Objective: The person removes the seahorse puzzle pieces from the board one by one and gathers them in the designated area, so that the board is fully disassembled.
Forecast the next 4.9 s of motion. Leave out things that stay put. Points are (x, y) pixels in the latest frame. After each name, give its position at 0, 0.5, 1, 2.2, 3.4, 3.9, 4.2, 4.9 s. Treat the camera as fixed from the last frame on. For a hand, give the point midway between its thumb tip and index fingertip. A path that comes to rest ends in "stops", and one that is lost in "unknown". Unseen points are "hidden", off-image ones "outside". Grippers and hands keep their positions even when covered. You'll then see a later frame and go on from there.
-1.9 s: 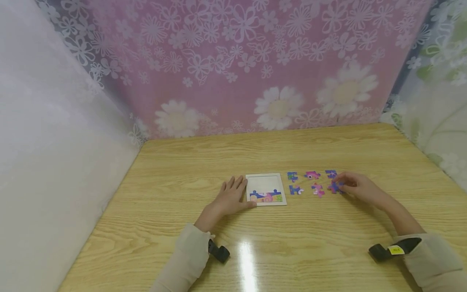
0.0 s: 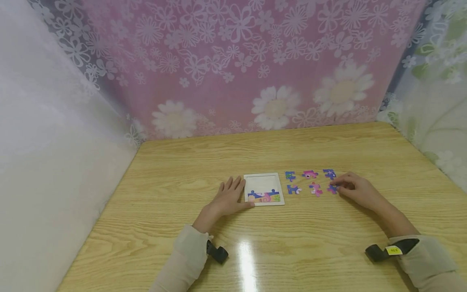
blue and peach puzzle piece: (252, 195) (252, 195) (252, 195) (252, 195) (252, 196) (252, 195) (252, 195) (258, 187)
right hand: (338, 185) (339, 185) (337, 178) (260, 186) (258, 193) (259, 191) (258, 190) (263, 181)

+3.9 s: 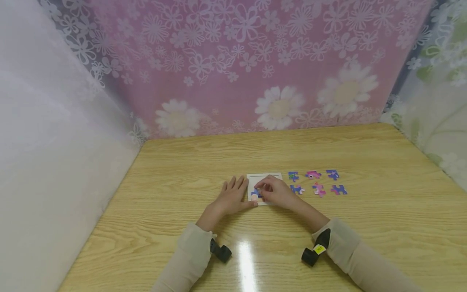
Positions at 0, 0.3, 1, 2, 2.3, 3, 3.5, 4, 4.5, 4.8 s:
blue and peach puzzle piece: (255, 195) (255, 195) (261, 187) (300, 197) (305, 204) (303, 208) stops
right hand: (262, 190) (261, 190) (267, 181) (305, 192) (309, 197) (307, 201) stops

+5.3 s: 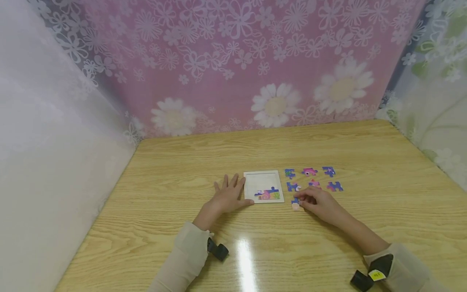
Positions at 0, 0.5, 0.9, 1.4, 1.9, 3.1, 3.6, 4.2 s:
right hand: (302, 199) (302, 199) (302, 199) (298, 193) (275, 190) (269, 193) (269, 192) (272, 185)

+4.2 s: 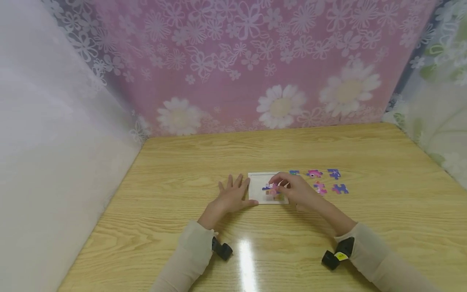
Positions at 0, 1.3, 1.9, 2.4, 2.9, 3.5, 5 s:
pink puzzle piece with blue tab: (271, 189) (325, 197) (324, 205) stops
right hand: (277, 186) (329, 193) (329, 201) (328, 201) stops

